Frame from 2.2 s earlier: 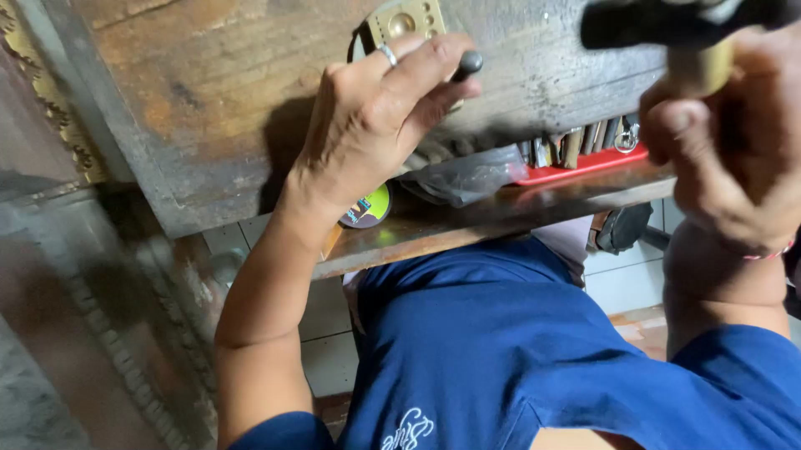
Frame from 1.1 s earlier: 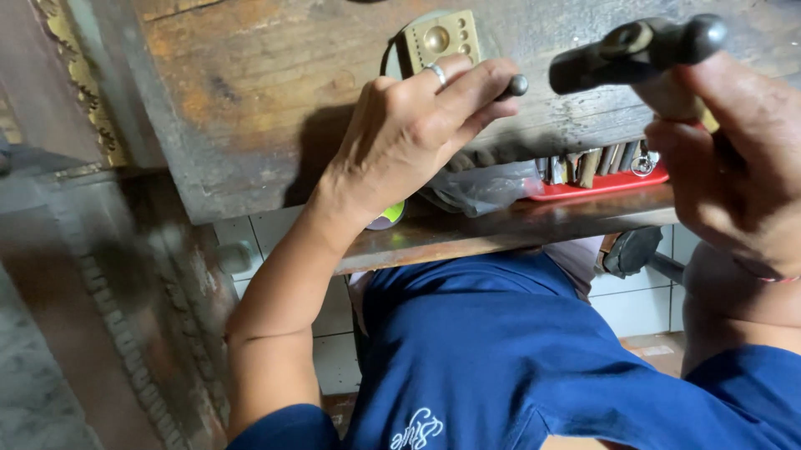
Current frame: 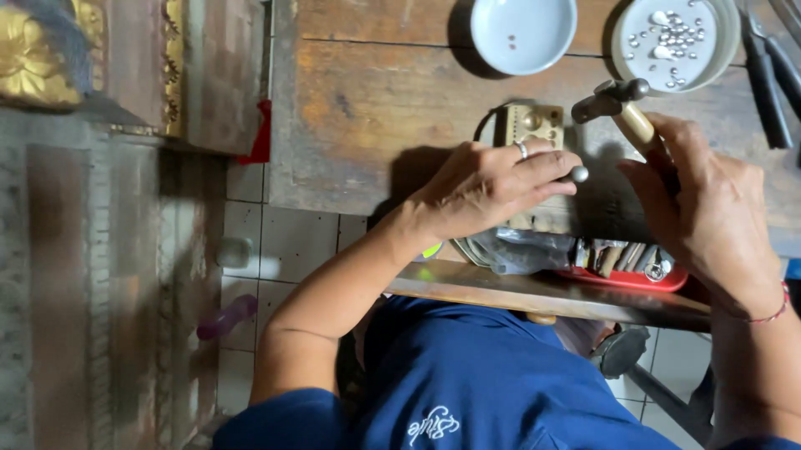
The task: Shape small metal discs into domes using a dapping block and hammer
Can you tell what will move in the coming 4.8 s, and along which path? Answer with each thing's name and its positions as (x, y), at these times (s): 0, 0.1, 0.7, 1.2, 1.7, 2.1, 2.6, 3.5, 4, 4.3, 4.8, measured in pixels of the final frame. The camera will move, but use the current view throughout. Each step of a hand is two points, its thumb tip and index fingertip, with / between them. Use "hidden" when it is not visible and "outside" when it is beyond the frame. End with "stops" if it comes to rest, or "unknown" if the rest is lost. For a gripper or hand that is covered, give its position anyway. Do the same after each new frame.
ball-peen hammer with wooden handle: (638, 129) (626, 124) (641, 154) (637, 169) (722, 189) (750, 233) (725, 243) (647, 177) (649, 174) (653, 169) (643, 179)
steel dapping punch: (572, 175) (560, 172) (506, 149) (519, 149) (586, 165) (576, 177) (596, 188) (590, 194) (584, 183) (591, 183) (591, 185)
left hand: (568, 192)/(577, 161) (565, 183)/(570, 159) (542, 205)/(506, 101) (547, 200)/(521, 110) (582, 183)/(593, 148) (570, 191)/(575, 167) (591, 197)/(599, 173) (587, 195)/(598, 182) (590, 195)/(593, 175) (597, 192)/(601, 173) (592, 186)/(608, 173)
right hand: (629, 167)/(649, 122) (625, 162)/(640, 124) (630, 166)/(620, 140) (624, 180)/(621, 158) (705, 215)/(673, 263) (706, 258)/(718, 270) (694, 268)/(717, 275) (639, 206)/(656, 143) (644, 204)/(657, 135) (644, 203)/(661, 133) (629, 206)/(648, 146)

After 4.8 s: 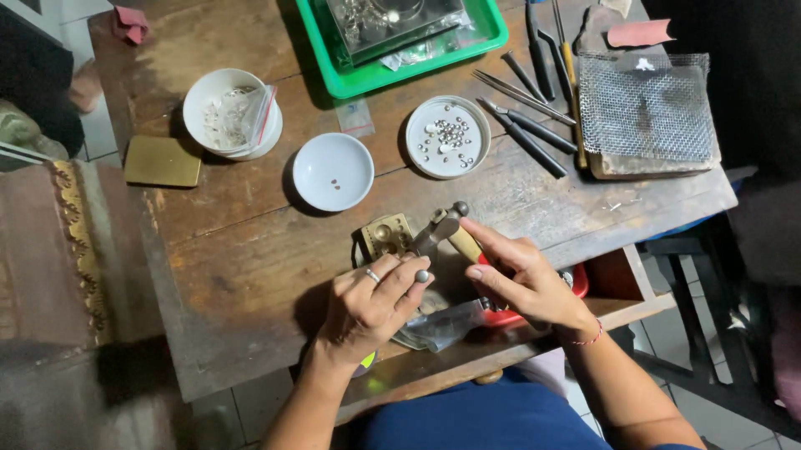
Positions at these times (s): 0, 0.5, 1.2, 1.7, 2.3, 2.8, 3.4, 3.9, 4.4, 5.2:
ball-peen hammer with wooden handle: (468, 246) (465, 238) (472, 238) (556, 275) (483, 276) (474, 282) (496, 264) (482, 278) (513, 288) (484, 277)
steel dapping punch: (421, 276) (421, 272) (421, 267) (424, 262) (424, 278) (415, 284) (423, 259) (424, 281) (436, 262) (427, 277)
left hand: (423, 276)/(427, 264) (428, 275)/(424, 258) (429, 274)/(425, 254) (429, 270)/(424, 252) (434, 281)/(434, 258) (430, 279)/(431, 261) (429, 270)/(419, 248) (431, 277)/(434, 259) (434, 277)/(431, 254) (433, 283)/(430, 261)
right hand: (469, 270)/(458, 221) (471, 266)/(460, 214) (479, 262)/(471, 209) (548, 289)/(570, 314) (511, 296)/(493, 268) (501, 289)/(481, 267) (510, 283)/(509, 262) (505, 290)/(493, 267) (532, 308)/(532, 308) (508, 291)/(495, 265)

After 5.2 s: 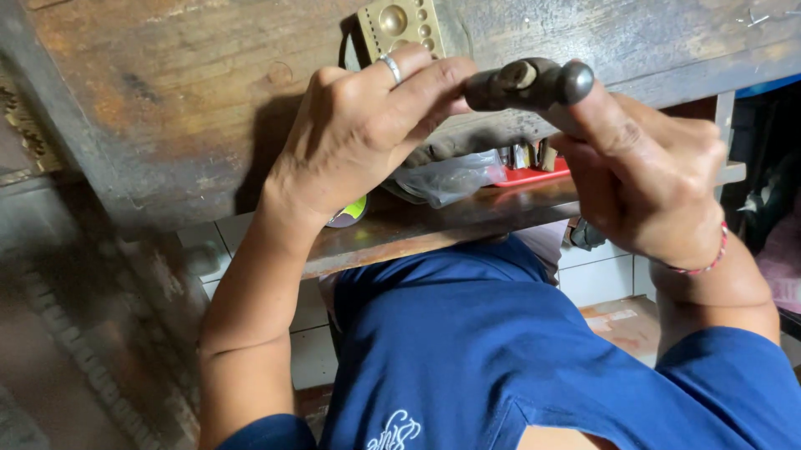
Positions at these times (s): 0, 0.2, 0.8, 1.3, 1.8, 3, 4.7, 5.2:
ball-peen hammer with wooden handle: (544, 103) (566, 102) (542, 111) (642, 126) (597, 107) (550, 91) (571, 118) (572, 115)
left hand: (470, 101)/(472, 62) (468, 100)/(467, 60) (462, 106)/(469, 70) (465, 92)/(472, 56) (465, 103)/(476, 62) (466, 99)/(484, 46) (466, 92)/(474, 67) (470, 95)/(484, 67)
right hand: (573, 128)/(575, 80) (594, 139)/(579, 126) (568, 136)/(571, 89) (643, 147)/(680, 86) (629, 134)/(603, 105) (566, 122)/(579, 57) (621, 139)/(656, 99) (600, 136)/(604, 94)

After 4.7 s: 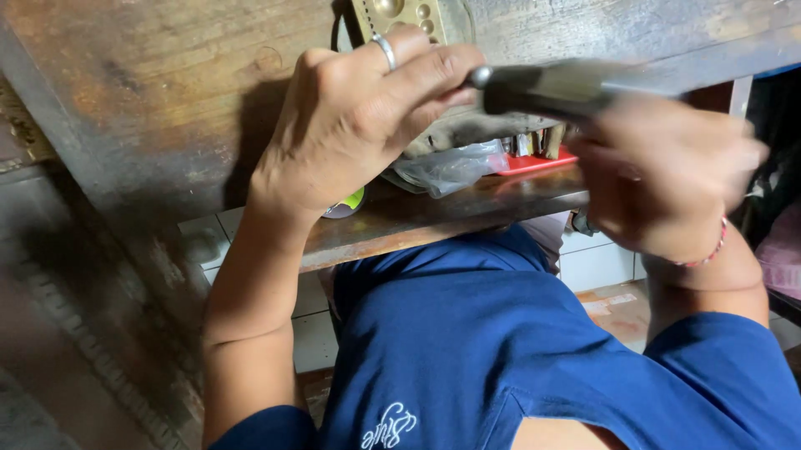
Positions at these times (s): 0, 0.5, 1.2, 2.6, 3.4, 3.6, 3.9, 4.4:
ball-peen hammer with wooden handle: (582, 103) (585, 101) (557, 87) (512, 90) (511, 90) (523, 85) (522, 88) (621, 103)
left hand: (471, 77)/(480, 49) (475, 80)/(490, 49) (472, 77)/(493, 42) (456, 83)/(487, 43) (455, 89)/(472, 50) (472, 96)/(477, 54) (474, 80)/(488, 46) (488, 86)/(497, 54)
right hand: (634, 125)/(675, 82) (614, 124)/(620, 78) (602, 127)/(600, 70) (561, 162)/(551, 74) (570, 140)/(558, 75) (592, 123)/(574, 78) (583, 126)/(560, 76) (627, 147)/(603, 130)

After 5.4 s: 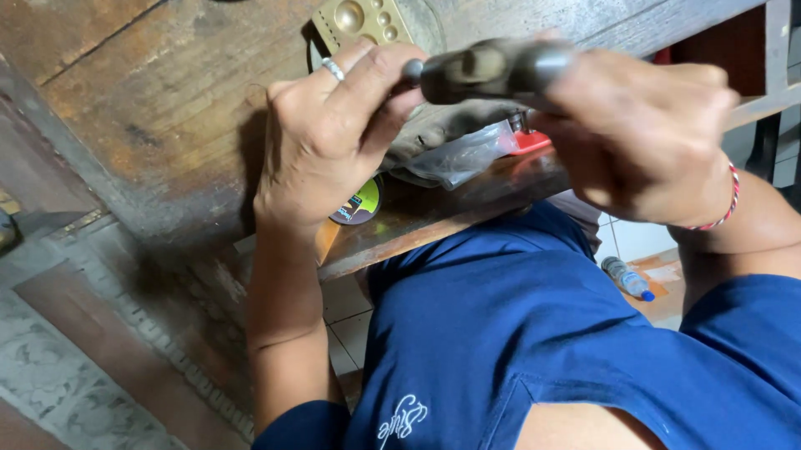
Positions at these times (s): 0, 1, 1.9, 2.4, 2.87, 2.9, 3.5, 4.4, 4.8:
ball-peen hammer with wooden handle: (507, 81) (535, 77) (510, 59) (551, 62) (601, 58) (620, 61) (496, 77) (538, 70) (599, 41)
steel dapping punch: (411, 74) (421, 78) (416, 76) (416, 81) (403, 59) (404, 62) (416, 84) (419, 79) (406, 55)
left hand: (416, 83)/(416, 64) (423, 93)/(425, 61) (423, 88)/(420, 60) (420, 90)/(422, 62) (416, 70)/(415, 45) (417, 72)/(416, 48) (421, 86)/(433, 47) (421, 89)/(428, 55) (416, 67)/(414, 37)
right hand: (556, 109)/(538, 56) (584, 102)/(565, 51) (565, 91)/(549, 50) (575, 97)/(548, 67) (640, 73)/(609, 49) (645, 82)/(641, 52) (559, 95)/(538, 55) (587, 102)/(556, 62) (626, 70)/(604, 56)

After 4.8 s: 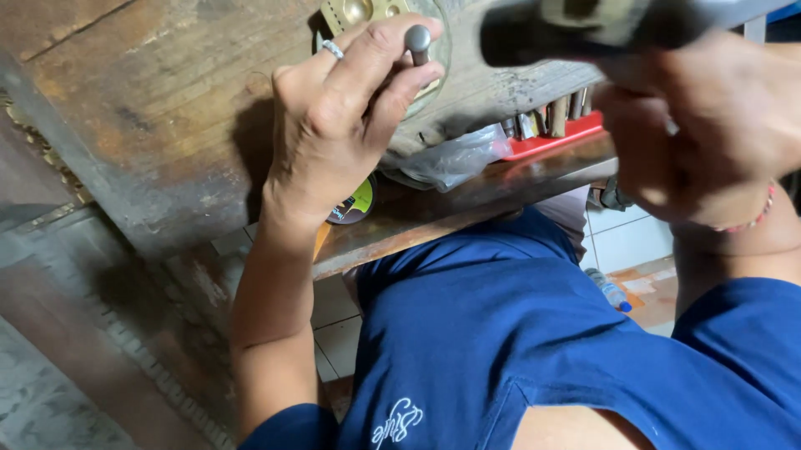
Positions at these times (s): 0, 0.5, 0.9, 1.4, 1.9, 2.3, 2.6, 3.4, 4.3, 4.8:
ball-peen hammer with wooden handle: (601, 44) (516, 52) (518, 54) (503, 68) (510, 67) (560, 65) (541, 55) (717, 64) (539, 44) (506, 73)
steel dapping punch: (418, 45) (426, 70) (427, 66) (425, 76) (426, 75) (433, 67) (424, 45) (443, 60) (427, 60) (419, 76)
left hand: (428, 58)/(427, 28) (445, 80)/(439, 41) (443, 76)/(445, 33) (437, 79)/(449, 42) (438, 81)/(448, 44) (436, 83)/(445, 50) (428, 66)/(437, 27) (443, 70)/(446, 36) (440, 77)/(429, 38) (433, 84)/(428, 54)
right hand: (626, 72)/(604, 58) (557, 93)/(549, 34) (576, 86)/(570, 49) (553, 91)/(537, 47) (549, 99)/(543, 47) (594, 101)/(572, 81) (583, 82)/(571, 57) (661, 99)/(625, 119) (567, 79)/(557, 23) (558, 86)/(549, 39)

